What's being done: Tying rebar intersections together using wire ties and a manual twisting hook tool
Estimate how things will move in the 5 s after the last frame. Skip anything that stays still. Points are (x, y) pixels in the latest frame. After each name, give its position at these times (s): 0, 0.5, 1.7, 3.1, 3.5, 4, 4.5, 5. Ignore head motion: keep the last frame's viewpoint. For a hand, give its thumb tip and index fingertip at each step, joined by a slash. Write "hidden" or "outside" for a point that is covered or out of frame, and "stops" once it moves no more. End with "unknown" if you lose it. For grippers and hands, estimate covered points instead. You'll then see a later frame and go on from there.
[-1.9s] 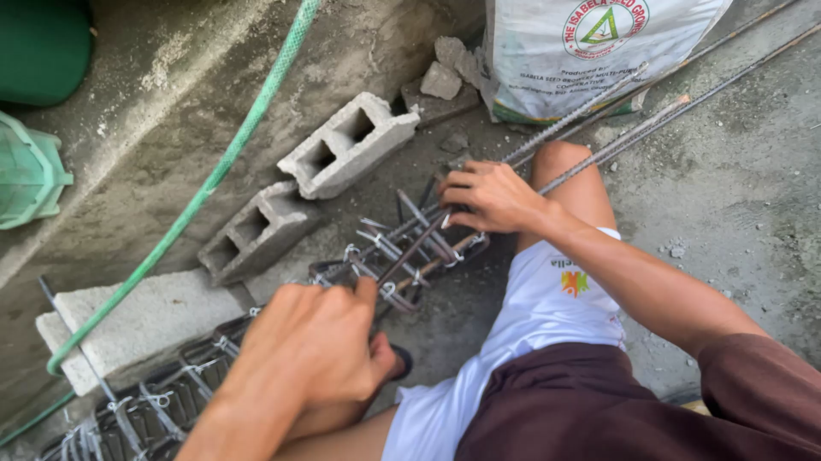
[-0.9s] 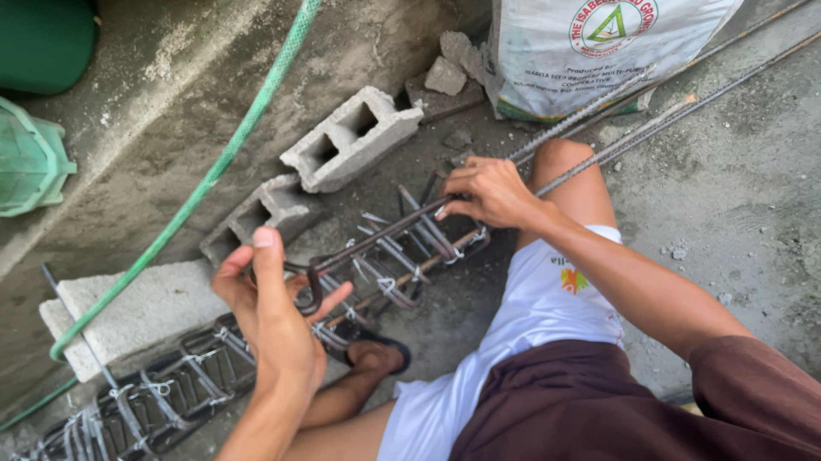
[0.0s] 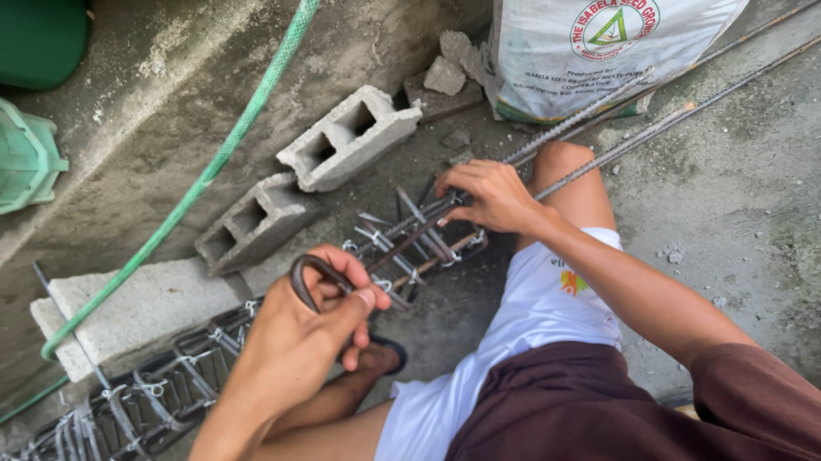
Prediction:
steel twisting hook tool: (375, 262) (394, 274) (442, 307) (352, 292) (347, 284) (289, 308) (286, 303) (216, 388)
left hand: (366, 303)/(364, 287) (365, 335)/(379, 331) (448, 398)/(453, 380) (325, 319)/(347, 324) (301, 320)/(325, 314) (218, 405)/(288, 388) (328, 404)/(315, 339) (302, 427)/(286, 414)
right hand: (446, 222)/(445, 193) (453, 222)/(439, 193) (446, 206)/(446, 200) (442, 205)/(444, 196) (445, 197)/(439, 179) (442, 212)/(466, 189) (451, 214)/(470, 190) (459, 208)/(481, 186)

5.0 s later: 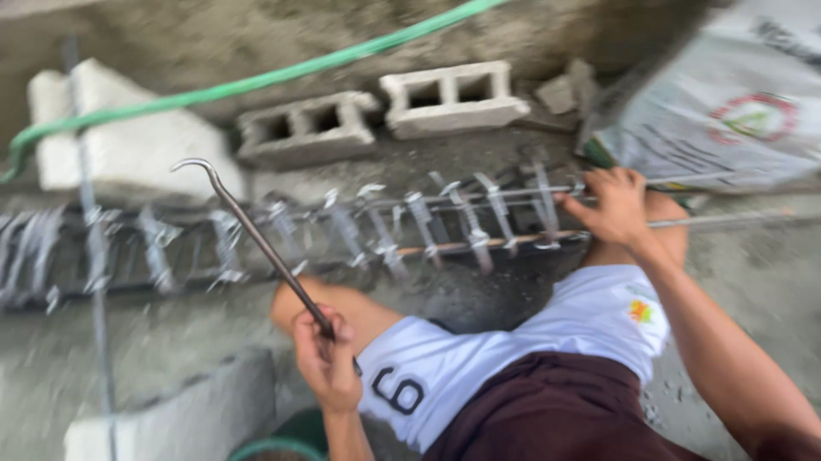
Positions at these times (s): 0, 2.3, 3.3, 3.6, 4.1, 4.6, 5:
steel twisting hook tool: (267, 250) hidden (510, 237) (489, 238) (491, 242) (490, 245) (495, 247)
thin silver wire tie: hidden (196, 283) (534, 276) (514, 252) (520, 266) stops
left hand: (343, 333)/(331, 312) (107, 333)/(102, 332) (535, 307)/(501, 271) (514, 303)/(491, 275) (507, 304)/(496, 288) (501, 306)/(496, 293) (501, 304)/(496, 295)
right hand: (560, 200)/(584, 191) (567, 185)/(576, 189) (555, 207)/(531, 225) (534, 234)/(504, 214) (530, 262)/(521, 241) (526, 257)/(519, 244) (522, 253)/(518, 247)

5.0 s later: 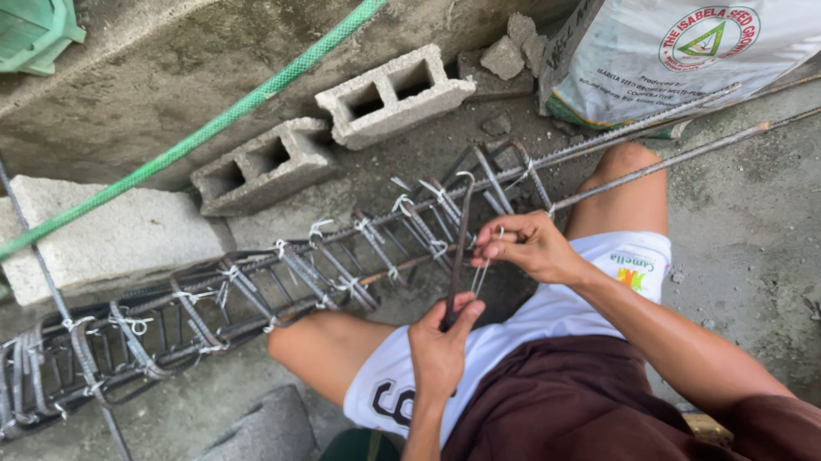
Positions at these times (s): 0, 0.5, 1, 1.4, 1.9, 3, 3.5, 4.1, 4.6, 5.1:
steel twisting hook tool: (459, 254) (467, 255) (470, 257) (486, 264) (458, 268) (416, 221) (449, 182) (448, 168) (447, 165) (472, 134)
thin silver wire tie: (484, 265) (487, 266) (489, 264) (496, 280) (485, 290) (455, 234) (465, 212) (469, 180) (471, 172) hidden
left hand: (478, 310)/(472, 301) (484, 311)/(478, 302) (487, 308)/(487, 305) (493, 317)/(494, 317) (480, 323)/(478, 323) (441, 279)/(437, 288) (459, 237)/(447, 257) (453, 213)/(450, 220) (452, 211)/(448, 218) (467, 186)/(454, 189)
right hand: (488, 251)/(483, 246) (490, 251)/(486, 249) (492, 243)/(478, 241) (499, 253)/(483, 260) (488, 267)/(480, 262) (512, 165)/(505, 142) (482, 168)/(483, 164) (490, 167)/(487, 145) (477, 156)/(480, 155) (471, 199)/(486, 159)

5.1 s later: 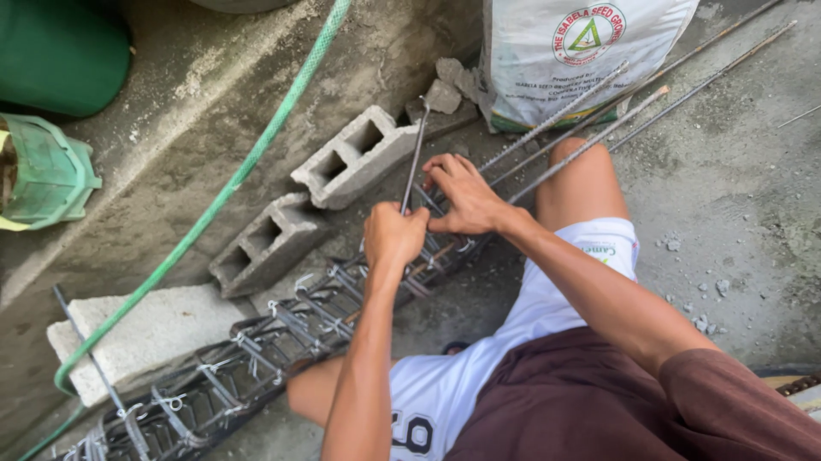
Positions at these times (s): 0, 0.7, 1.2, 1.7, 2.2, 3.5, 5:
steel twisting hook tool: (412, 173) (379, 204) (386, 226) (394, 222) (376, 250) (373, 239) (457, 202)
left hand: (419, 216)/(413, 222) (366, 251)/(370, 250) (371, 273)/(367, 254) (400, 265)/(392, 272) (359, 301)/(356, 281) (340, 268)/(348, 243) (476, 214)/(478, 204)
right hand: (429, 226)/(431, 189) (422, 235)/(435, 191) (423, 225)/(437, 189) (427, 225)/(435, 187) (425, 207)/(435, 194) (429, 210)/(431, 194) (447, 212)/(435, 188)

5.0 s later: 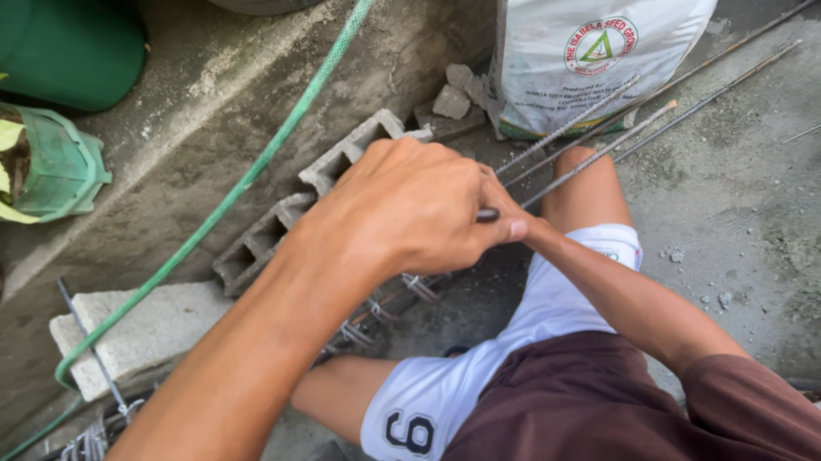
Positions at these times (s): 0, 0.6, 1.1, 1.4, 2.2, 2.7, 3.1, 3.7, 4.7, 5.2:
steel twisting hook tool: (485, 215) (512, 148) (511, 139) (503, 130) (479, 102) (464, 119) (401, 143) (362, 179) (374, 264) (412, 275)
left hand: (506, 228)/(504, 217) (550, 144)/(532, 180) (558, 118)/(565, 147) (534, 101)/(545, 123) (480, 117)/(489, 39) (485, 135)/(471, 51) (396, 99)/(356, 54) (345, 149)/(292, 110) (334, 280)/(311, 268) (424, 343)/(417, 327)
right hand: (460, 220)/(449, 196) (470, 224)/(457, 201) (461, 282)/(449, 261) (467, 226)/(453, 204) (459, 206)/(452, 202) (443, 203)/(452, 204) (447, 202)/(447, 198) (449, 200)/(447, 196) (449, 205)/(443, 199) (446, 206)/(444, 200)

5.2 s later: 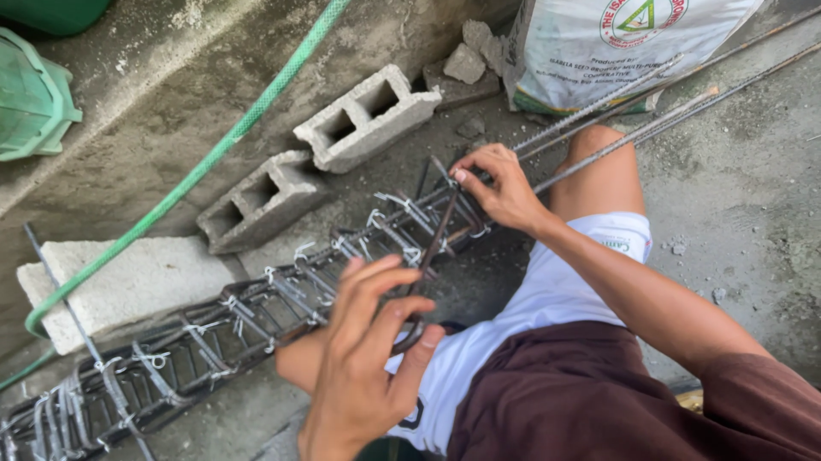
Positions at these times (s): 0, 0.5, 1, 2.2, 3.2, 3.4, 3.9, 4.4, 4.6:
steel twisting hook tool: (430, 256) (458, 264) (446, 272) (410, 270) (424, 263) (425, 269) (339, 309) (265, 347) (276, 364)
long tied rebar cage: (231, 333) (231, 333) (231, 333) (237, 328) (217, 320) (173, 330) (150, 341) stops
left hand: (438, 333)/(431, 315) (507, 354)/(493, 337) (479, 351)/(474, 341) (369, 335)/(382, 326) (398, 316)/(409, 306) (407, 326)/(417, 303) (346, 392)/(343, 372) (282, 413)/(279, 406) (258, 442)/(278, 453)
right hand: (459, 179)/(458, 172) (458, 175)/(456, 174) (455, 175)/(446, 162) (443, 174)/(466, 180) (442, 173)/(463, 176) (442, 172)/(461, 178) (475, 198)/(478, 188) (568, 219)/(556, 200) (670, 320)/(662, 298)

